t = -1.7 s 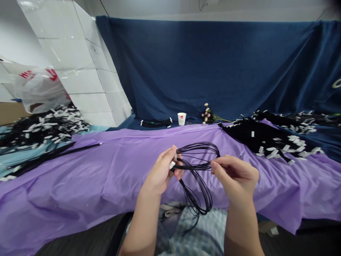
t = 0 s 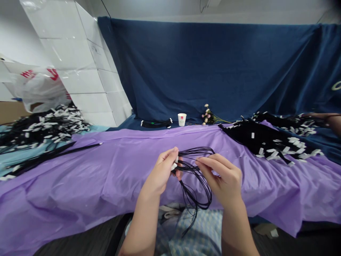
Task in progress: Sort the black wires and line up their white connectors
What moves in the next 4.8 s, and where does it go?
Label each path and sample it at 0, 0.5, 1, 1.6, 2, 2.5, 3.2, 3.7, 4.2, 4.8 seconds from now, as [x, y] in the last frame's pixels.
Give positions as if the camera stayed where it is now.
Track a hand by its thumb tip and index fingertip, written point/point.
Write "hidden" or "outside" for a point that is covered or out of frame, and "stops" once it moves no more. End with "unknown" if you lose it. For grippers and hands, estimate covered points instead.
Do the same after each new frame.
looped bundle of black wires with white connectors: [192, 171] [193, 173] [188, 160] [193, 160] [193, 158] [192, 157] [194, 156] [192, 156] [191, 158] [191, 167]
left hand: [180, 146]/[181, 158] [185, 150]/[185, 164] [172, 140]/[175, 152] [178, 144]/[180, 154] [180, 144]/[182, 154] [178, 143]/[182, 152] [178, 143]/[180, 152] [176, 142]/[179, 152] [174, 142]/[177, 152] [178, 145]/[178, 157]
right hand: [200, 164]/[197, 163] [196, 164]/[193, 165] [210, 155]/[215, 150] [182, 170]/[187, 171] [185, 169]/[185, 172] [189, 164]/[186, 164] [205, 163]/[204, 165] [207, 153]/[209, 157] [240, 156]/[236, 149] [263, 155]/[263, 145]

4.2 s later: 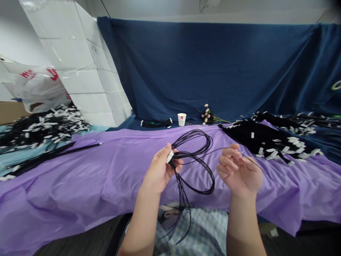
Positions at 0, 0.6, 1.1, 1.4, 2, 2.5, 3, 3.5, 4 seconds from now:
looped bundle of black wires with white connectors: [190, 158] [191, 167] [192, 170] [193, 171] [193, 173] [192, 172] stops
left hand: [174, 141]/[177, 152] [177, 144]/[177, 157] [182, 150]/[180, 160] [183, 152]/[181, 163] [181, 152]/[183, 165] [182, 153]/[186, 160] [184, 154]/[189, 164] [185, 153]/[192, 164] [183, 151]/[186, 162]
right hand: [239, 156]/[235, 149] [262, 154]/[262, 145] [203, 170]/[203, 172] [206, 168]/[205, 172] [206, 168]/[205, 173] [205, 165]/[207, 177] [198, 165]/[195, 167] [198, 165]/[195, 166] [200, 163]/[199, 161]

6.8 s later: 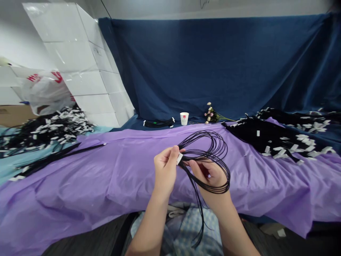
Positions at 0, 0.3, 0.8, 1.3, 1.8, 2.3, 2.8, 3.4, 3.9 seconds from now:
looped bundle of black wires with white connectors: [202, 159] [200, 160] [199, 162] [192, 159] [192, 162] [195, 170] [194, 172] stops
left hand: [178, 146]/[182, 155] [179, 144]/[183, 150] [182, 145]/[185, 153] [172, 139]/[178, 146] [174, 140]/[179, 148] [177, 142]/[182, 152] [177, 143]/[184, 156] [180, 147]/[186, 159] [180, 148]/[185, 159]
right hand: [192, 162]/[187, 164] [189, 162]/[186, 162] [189, 163]/[189, 172] [226, 170]/[227, 172] [238, 164]/[229, 162] [228, 181]/[225, 178] [210, 170]/[209, 179] stops

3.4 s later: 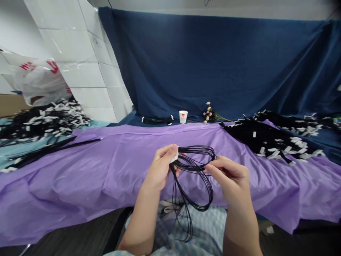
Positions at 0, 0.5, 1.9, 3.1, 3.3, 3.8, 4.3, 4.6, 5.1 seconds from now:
looped bundle of black wires with white connectors: [191, 170] [191, 170] [177, 168] [170, 169] [170, 170] [164, 165] stops
left hand: [178, 144]/[183, 156] [179, 144]/[183, 155] [169, 145]/[173, 156] [160, 150]/[162, 159] [160, 151]/[163, 160] [151, 147]/[157, 155] [153, 149]/[158, 157] [154, 150]/[158, 157] [152, 148]/[160, 155]
right hand: [207, 165]/[206, 172] [206, 166]/[206, 174] [183, 157]/[178, 156] [168, 159]/[164, 157] [168, 160]/[163, 158] [174, 158]/[177, 162] [157, 176]/[158, 179] [159, 172]/[161, 176] [162, 163]/[166, 166]

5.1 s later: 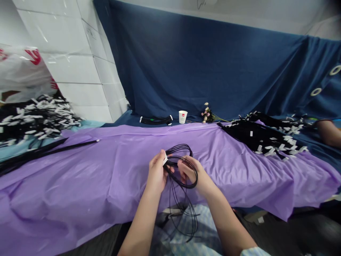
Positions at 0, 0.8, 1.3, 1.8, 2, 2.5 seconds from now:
looped bundle of black wires with white connectors: [180, 165] [178, 167] [179, 167] [181, 173] stops
left hand: [166, 148]/[171, 155] [164, 147]/[169, 155] [165, 148]/[170, 155] [172, 154]/[174, 161] stops
right hand: [177, 163]/[180, 167] [228, 149]/[217, 144] [232, 149]/[223, 145] [185, 165]/[182, 167] stops

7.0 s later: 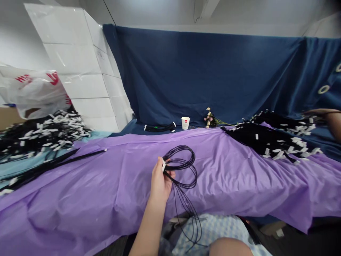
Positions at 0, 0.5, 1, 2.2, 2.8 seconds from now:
looped bundle of black wires with white connectors: [180, 168] [179, 162] [189, 165] [190, 159] [189, 163]
left hand: [160, 155]/[168, 160] [153, 146]/[162, 152] [163, 148]/[171, 155] [164, 153]/[174, 158] [166, 153]/[174, 161]

